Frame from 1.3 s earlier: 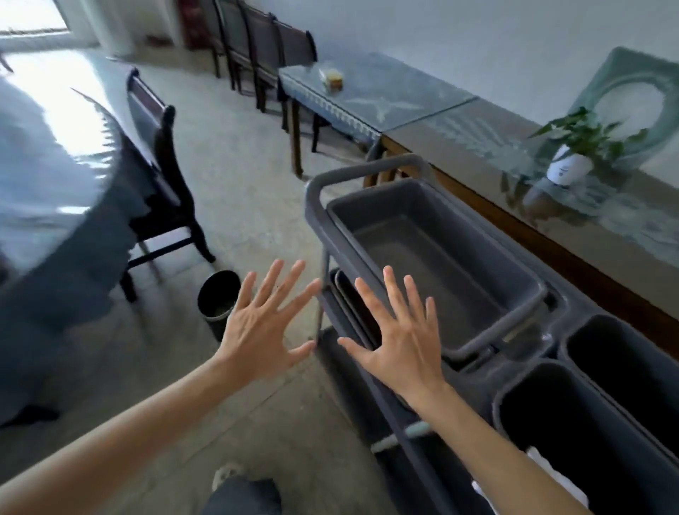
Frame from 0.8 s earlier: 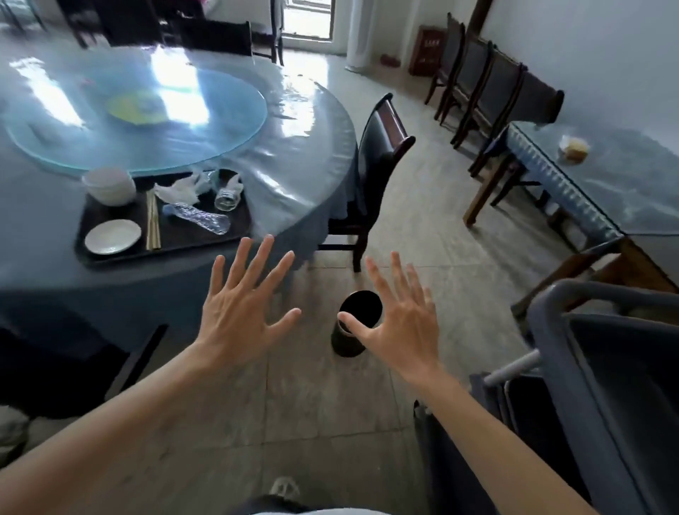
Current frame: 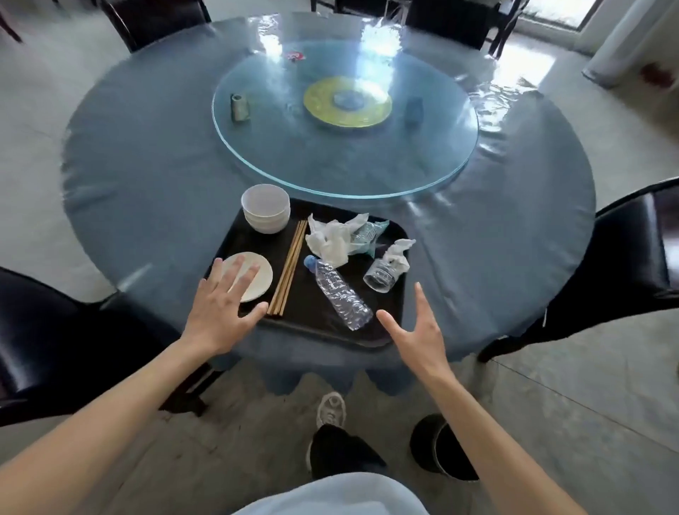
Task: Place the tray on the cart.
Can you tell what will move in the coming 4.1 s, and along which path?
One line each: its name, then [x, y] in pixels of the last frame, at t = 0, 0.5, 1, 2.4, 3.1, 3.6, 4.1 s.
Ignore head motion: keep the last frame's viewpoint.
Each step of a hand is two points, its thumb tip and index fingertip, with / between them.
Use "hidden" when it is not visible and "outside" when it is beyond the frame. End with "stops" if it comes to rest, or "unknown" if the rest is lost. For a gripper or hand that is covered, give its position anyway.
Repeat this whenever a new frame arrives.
black tray with dishes and trash: [308, 272] [310, 267] [309, 263] [476, 323] outside hidden hidden
left hand: [263, 303]/[253, 262] [223, 249]/[215, 237] [221, 249]/[225, 239] [371, 205]/[393, 201] outside outside unknown
right hand: [380, 312]/[418, 282] [394, 287]/[405, 276] [399, 290]/[406, 279] outside unknown

